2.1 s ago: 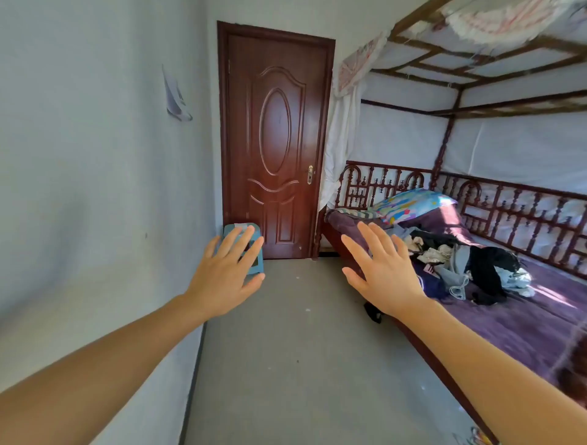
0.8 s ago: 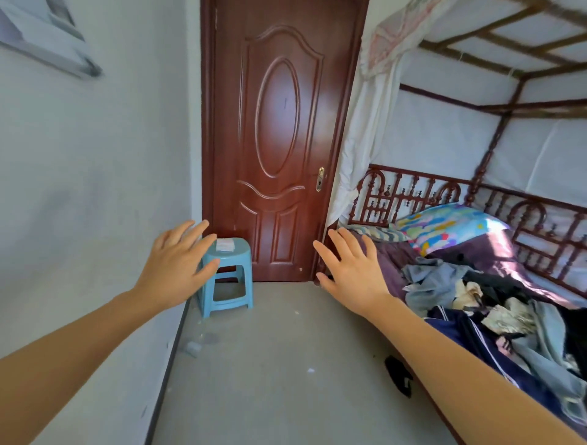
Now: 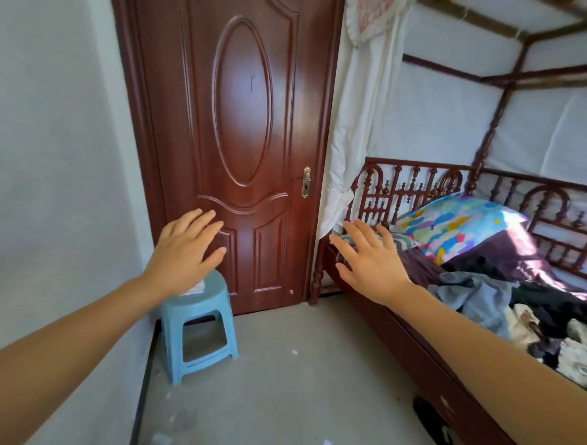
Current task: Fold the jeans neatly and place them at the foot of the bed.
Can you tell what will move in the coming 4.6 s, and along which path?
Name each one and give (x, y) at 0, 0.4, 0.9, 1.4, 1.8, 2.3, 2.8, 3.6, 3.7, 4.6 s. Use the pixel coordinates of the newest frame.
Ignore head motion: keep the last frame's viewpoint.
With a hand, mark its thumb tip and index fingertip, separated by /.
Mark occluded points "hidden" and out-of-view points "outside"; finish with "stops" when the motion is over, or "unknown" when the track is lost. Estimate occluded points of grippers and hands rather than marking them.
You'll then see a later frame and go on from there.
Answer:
light blue jeans: (477, 298) (477, 298) (477, 298) (477, 298) (477, 298) (477, 298) (477, 298) (472, 280) (468, 275) (450, 270)
left hand: (223, 250)/(214, 234) (241, 224)/(236, 217) (323, 193)/(323, 189) (389, 189)/(391, 185) (408, 185)/(409, 186) (452, 235)/(457, 239) (442, 266)/(441, 267) (435, 273)/(430, 279) (431, 272)/(428, 277) (410, 262)/(411, 264)
right hand: (342, 270)/(340, 239) (324, 240)/(318, 219) (378, 208)/(379, 198) (442, 207)/(447, 196) (452, 211)/(457, 196) (472, 254)/(486, 248) (457, 279)/(472, 279) (435, 267)/(433, 270) (423, 264)/(425, 262) (438, 268)/(437, 274)

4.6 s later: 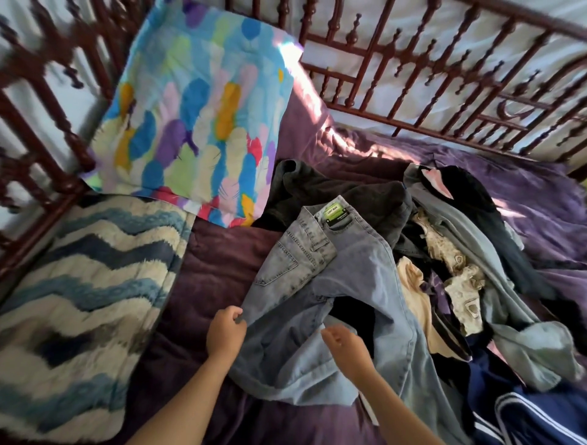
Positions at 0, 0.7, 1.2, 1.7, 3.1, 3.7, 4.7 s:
light blue jeans: (326, 294) (338, 297) (326, 291) (331, 275) (335, 273) (334, 274) (346, 275)
left hand: (239, 318)/(239, 308) (324, 269)/(320, 251) (285, 216)/(283, 216) (291, 265)/(269, 245) (316, 259)/(301, 255) (320, 264)/(301, 270) (372, 380)/(355, 361)
right hand: (323, 330)/(324, 337) (363, 233)/(366, 226) (378, 226)/(372, 215) (401, 261)/(416, 249) (364, 249)/(357, 239) (389, 213)/(395, 206) (434, 417)/(435, 423)

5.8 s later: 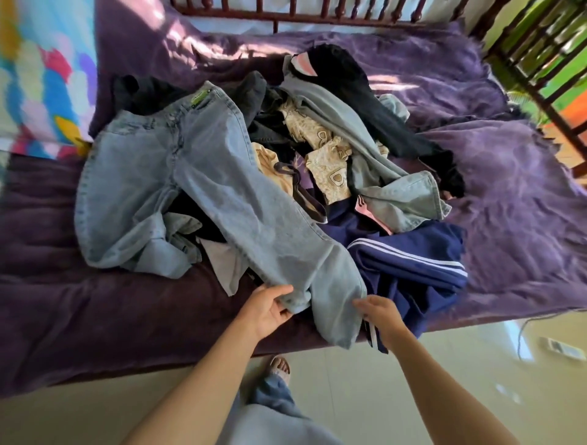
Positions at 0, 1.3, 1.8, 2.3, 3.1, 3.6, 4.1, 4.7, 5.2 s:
light blue jeans: (216, 193) (186, 181) (181, 179) (180, 183) (181, 220) (189, 208) (205, 205) stops
left hand: (293, 289)/(293, 277) (128, 278)/(127, 272) (60, 261)/(64, 257) (143, 266)/(148, 258) (73, 370)/(83, 369) (81, 310)/(58, 289) (79, 273)/(71, 260) (73, 194)/(65, 187) (111, 147)/(106, 147)
right hand: (347, 303)/(358, 310) (189, 257)/(196, 241) (177, 233)/(187, 226) (245, 229)/(240, 240) (209, 365)/(217, 362) (179, 349)/(180, 352) (189, 309)/(200, 312) (180, 197)/(191, 191) (202, 109)/(209, 103)

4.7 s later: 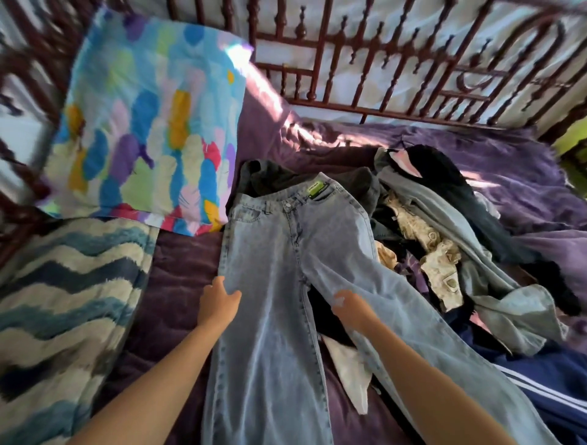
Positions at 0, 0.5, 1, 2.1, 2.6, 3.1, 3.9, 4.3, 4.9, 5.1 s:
light blue jeans: (303, 289) (303, 289) (298, 279) (271, 265) (252, 303) (287, 303) (274, 256) (312, 246) (269, 36) (216, 226)
left hand: (235, 292)/(222, 279) (246, 232)/(240, 231) (256, 218)/(234, 200) (237, 119)/(207, 127) (215, 155)/(185, 136) (257, 126)/(219, 91) (219, 32)/(182, 14) outside outside outside
right hand: (334, 307)/(336, 296) (334, 207)/(336, 200) (329, 210)/(343, 189) (270, 202)/(247, 167) (216, 248)/(239, 198) (229, 242)/(294, 206) (302, 284)/(317, 260) (377, 273)/(368, 267) (452, 61)/(445, 35) (301, 245)/(290, 232)

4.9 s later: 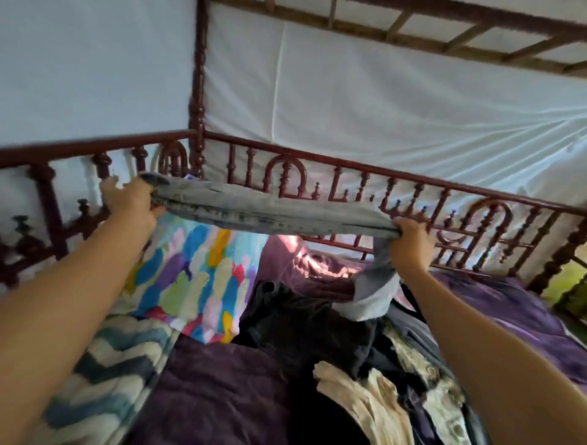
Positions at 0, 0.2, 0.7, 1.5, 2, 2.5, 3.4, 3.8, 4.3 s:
light blue jeans: (293, 216) (236, 330) (222, 400) (249, 379) (241, 383) (182, 405) (240, 377) (294, 402) (267, 437)
left hand: (146, 183)/(130, 176) (69, 280)/(56, 282) (196, 432)/(180, 417) (273, 376)/(269, 363) (242, 343)/(233, 339) (210, 430)/(193, 435) (259, 312)/(250, 289) (308, 396)/(294, 368) outside/(272, 434)
right hand: (394, 237)/(390, 223) (301, 354)/(293, 342) (296, 437)/(298, 426) (339, 344)/(349, 349) (278, 344)/(269, 333) (256, 419)/(253, 414) (321, 290)/(334, 299) (485, 360)/(494, 369) (448, 444)/(449, 430)

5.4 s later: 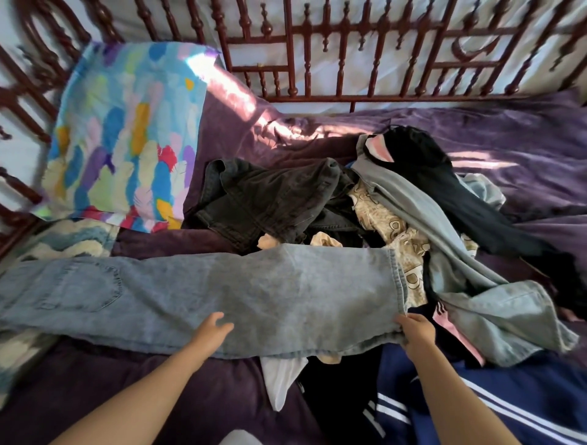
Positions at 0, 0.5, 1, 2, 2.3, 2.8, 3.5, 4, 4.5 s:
light blue jeans: (211, 298) (173, 304) (136, 298) (108, 297) (107, 298) (68, 292) (50, 288) (45, 282) (59, 274)
left hand: (231, 325)/(222, 317) (228, 282)/(236, 298) (103, 299)/(113, 275) (43, 377)/(62, 331) (55, 368)/(67, 324) (65, 352)/(72, 318) (31, 317)/(29, 300) outside/(6, 304) (22, 360)/(29, 308)
right hand: (394, 323)/(396, 321) (227, 318)/(220, 298) (168, 327)/(159, 318) (177, 355)/(192, 345) (189, 334)/(218, 326) (118, 276)/(118, 268) (85, 326)/(94, 317) (66, 366)/(76, 309) (76, 352)/(74, 314)

